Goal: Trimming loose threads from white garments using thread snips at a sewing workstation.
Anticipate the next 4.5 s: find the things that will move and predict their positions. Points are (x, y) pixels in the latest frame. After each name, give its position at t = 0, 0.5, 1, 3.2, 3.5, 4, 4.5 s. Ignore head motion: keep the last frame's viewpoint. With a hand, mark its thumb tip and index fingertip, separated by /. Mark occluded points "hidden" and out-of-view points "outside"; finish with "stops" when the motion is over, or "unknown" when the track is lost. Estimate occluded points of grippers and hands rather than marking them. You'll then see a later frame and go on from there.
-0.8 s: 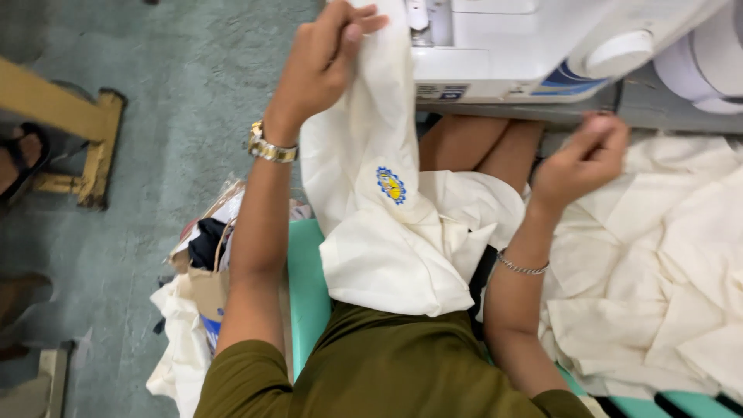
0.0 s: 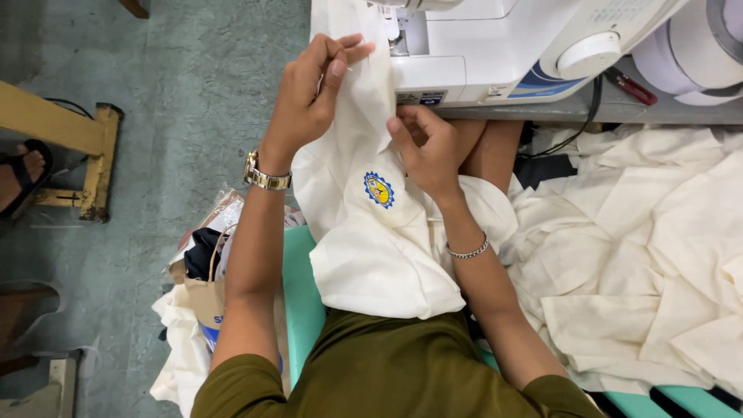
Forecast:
white garment with blue and yellow logo: (377, 203) (387, 232) (392, 231) (339, 200) (377, 190) (351, 188) (348, 185)
left hand: (341, 59)/(337, 70) (275, 51)/(285, 41) (348, 187)/(349, 168) unknown
right hand: (397, 118)/(400, 128) (347, 151)/(367, 127) (352, 178)/(350, 171) (410, 219)/(411, 234) (480, 130)/(470, 131) (521, 86)/(514, 96) (395, 148)/(406, 169)

